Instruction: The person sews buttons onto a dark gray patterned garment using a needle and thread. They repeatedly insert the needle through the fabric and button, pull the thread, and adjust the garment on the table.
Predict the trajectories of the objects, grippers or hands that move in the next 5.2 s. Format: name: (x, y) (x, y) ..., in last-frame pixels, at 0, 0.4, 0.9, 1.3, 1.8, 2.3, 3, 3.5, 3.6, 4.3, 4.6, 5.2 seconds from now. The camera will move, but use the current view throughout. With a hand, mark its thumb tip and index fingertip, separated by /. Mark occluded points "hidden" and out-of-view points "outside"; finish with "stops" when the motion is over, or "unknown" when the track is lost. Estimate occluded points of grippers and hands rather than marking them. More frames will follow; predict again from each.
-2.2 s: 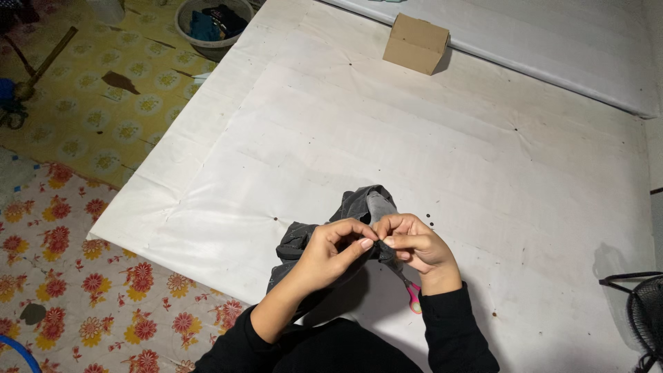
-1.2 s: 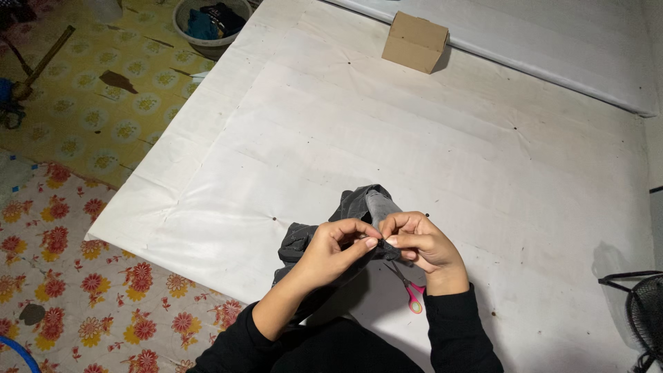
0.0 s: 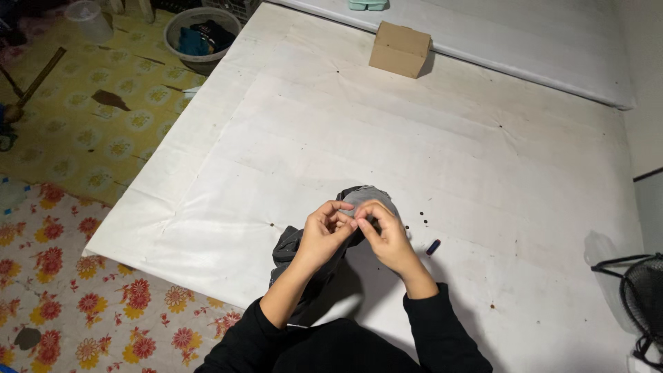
dark gray patterned garment: (329, 238) (334, 238) (333, 237) (335, 236) (335, 233) (338, 233) (337, 233) (337, 230) (339, 230) (342, 223) (339, 232) (336, 235)
sewing needle with thread: (354, 217) (506, 200) (404, 210) (367, 224) (362, 226) (361, 227) (360, 227) (355, 228) (354, 229) (347, 226) (364, 215) (394, 214)
left hand: (353, 224)/(352, 209) (335, 213)/(334, 203) (345, 220)/(345, 214) (348, 226)/(350, 221) (346, 225)/(348, 220) (346, 227)/(347, 221) (349, 226)/(349, 222) (347, 226)/(346, 220) (346, 226)/(345, 220) (346, 230)/(340, 221) (344, 230)/(336, 221) (345, 231)/(340, 225)
right hand: (359, 220)/(359, 220) (506, 197)/(501, 197) (410, 226)/(406, 209) (374, 225)/(370, 220) (367, 230)/(365, 227) (366, 231)/(365, 229) (366, 231)/(365, 229) (360, 232)/(361, 230) (356, 232)/(358, 229) (349, 232)/(352, 224) (373, 219)/(367, 214) (394, 222)/(392, 225)

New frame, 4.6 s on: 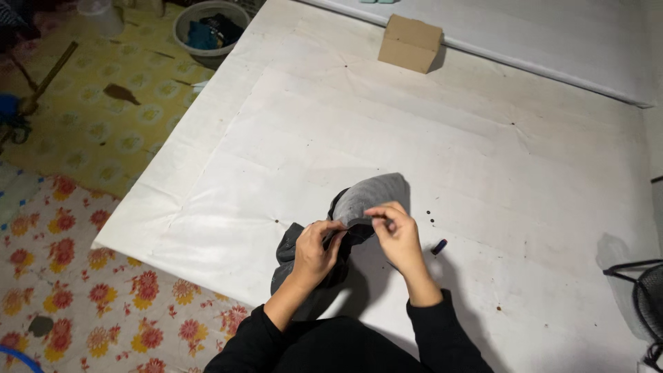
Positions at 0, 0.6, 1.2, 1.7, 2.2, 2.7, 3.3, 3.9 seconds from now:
sewing needle with thread: (365, 216) (394, 215) (352, 220) (433, 167) (387, 182) (357, 229) (356, 233) (357, 235)
left hand: (343, 231)/(335, 222) (344, 232)/(338, 227) (348, 238)/(338, 224) (342, 231)/(332, 209) (344, 230)/(337, 211) (345, 232)/(338, 211) (347, 234)/(341, 216) (350, 236)/(344, 217)
right hand: (373, 219)/(368, 214) (394, 223)/(392, 226) (352, 220)/(352, 224) (448, 161)/(445, 160) (393, 181)/(391, 179) (362, 229)/(360, 229) (361, 235)/(358, 234) (361, 236)/(359, 235)

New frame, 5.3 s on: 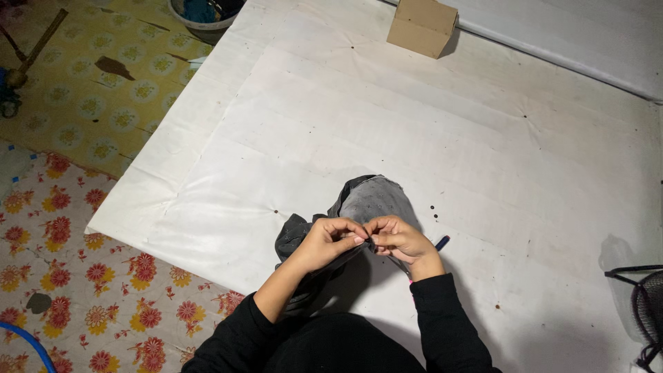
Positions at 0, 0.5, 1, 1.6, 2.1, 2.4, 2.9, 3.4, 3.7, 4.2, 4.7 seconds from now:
sewing needle with thread: (368, 239) (366, 235) (362, 220) (368, 221) (368, 228) (366, 229) (361, 231) (364, 234) (368, 237) (370, 239) (372, 241)
left hand: (361, 239)/(365, 236) (357, 237)/(363, 231) (346, 225)/(350, 223) (349, 226)/(345, 218) (352, 239)/(352, 234) (356, 241)/(355, 240) (356, 238)/(355, 237) (357, 238)/(357, 238) (361, 240)/(363, 241) (365, 243)/(366, 246) (367, 244)/(370, 246)
right hand: (374, 239)/(367, 235) (370, 233)/(366, 230) (368, 216)/(365, 215) (369, 222)/(365, 218) (369, 224)/(368, 224) (368, 230)/(369, 231) (369, 228)/(367, 228) (372, 238)/(372, 239) (376, 239)/(374, 240) (379, 241)/(379, 244) (382, 244)/(380, 244)

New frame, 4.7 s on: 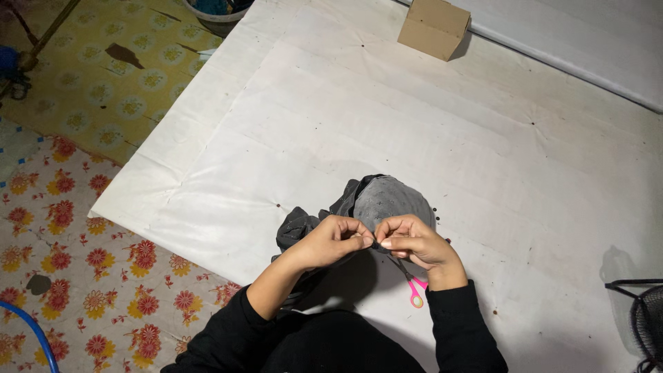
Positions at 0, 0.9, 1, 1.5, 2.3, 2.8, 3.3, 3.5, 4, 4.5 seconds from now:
left hand: (369, 242)/(371, 245) (374, 244)/(376, 247) (374, 244)/(375, 249) (368, 233)/(370, 229) (366, 240)/(362, 232) (362, 236)/(362, 232) (362, 238)/(363, 234) stops
right hand: (384, 244)/(382, 244) (386, 244)/(383, 244) (386, 244)/(384, 245) (379, 237)/(376, 236) (375, 236)/(372, 234) (376, 235)/(372, 232) (377, 236)/(375, 235) stops

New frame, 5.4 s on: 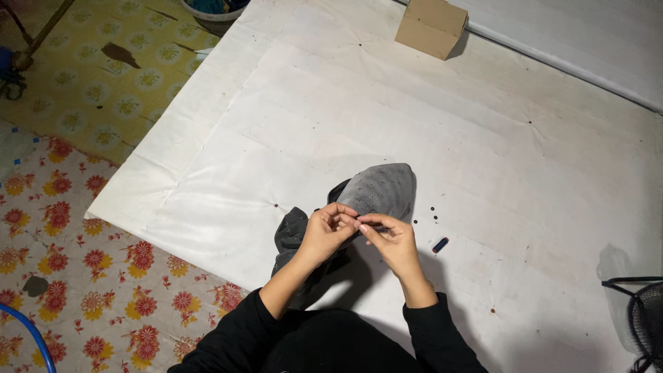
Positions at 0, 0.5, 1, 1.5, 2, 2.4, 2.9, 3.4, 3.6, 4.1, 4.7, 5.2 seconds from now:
sewing needle with thread: (357, 221) (420, 209) (492, 208) (438, 194) (361, 230) (358, 230) (356, 230) (353, 233) (354, 234) (355, 235) (368, 218) (424, 163)
left hand: (355, 223)/(354, 216) (345, 208)/(343, 205) (349, 217)/(351, 211) (352, 232)/(354, 234) (350, 227)/(352, 224) (349, 228)/(350, 224) (349, 231)/(347, 226) (345, 236)/(344, 228) (346, 238)/(349, 233) (349, 247)/(355, 241) (361, 233)/(361, 228) (366, 236)/(363, 232)
right hand: (362, 227)/(360, 218) (449, 215)/(448, 214) (493, 207)/(497, 207) (442, 199)/(443, 196) (366, 235)/(363, 231) (361, 236)/(359, 232) (360, 235)/(358, 231) (358, 237)/(362, 220) (358, 236)/(358, 218) (358, 237)/(356, 235) (366, 212)/(368, 215) (441, 153)/(436, 155)

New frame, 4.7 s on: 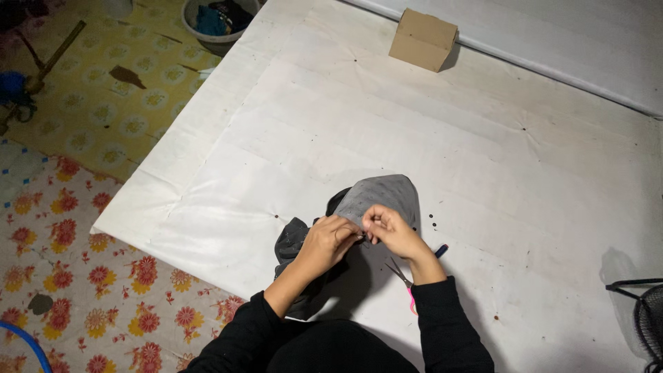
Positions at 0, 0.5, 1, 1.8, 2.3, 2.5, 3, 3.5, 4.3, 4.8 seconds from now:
sewing needle with thread: (365, 227) (416, 171) (447, 165) (403, 184) (369, 214) (373, 211) (367, 217) (368, 231) (366, 239) (377, 246)
left hand: (358, 241)/(357, 236) (363, 244)/(360, 240) (362, 249)/(361, 243) (356, 236)/(360, 228) (355, 230)/(353, 219) (357, 231)/(352, 227) (355, 235)/(354, 227) (353, 243)/(352, 238) (356, 241)/(358, 240) (369, 250)/(374, 246)
right hand: (363, 221)/(365, 224) (432, 161)/(428, 163) (470, 158)/(469, 155) (414, 183)/(417, 177) (370, 214)/(369, 214) (375, 210)/(375, 210) (368, 217)/(369, 219) (370, 231)/(368, 231) (372, 241)/(368, 239) (383, 249)/(381, 248)

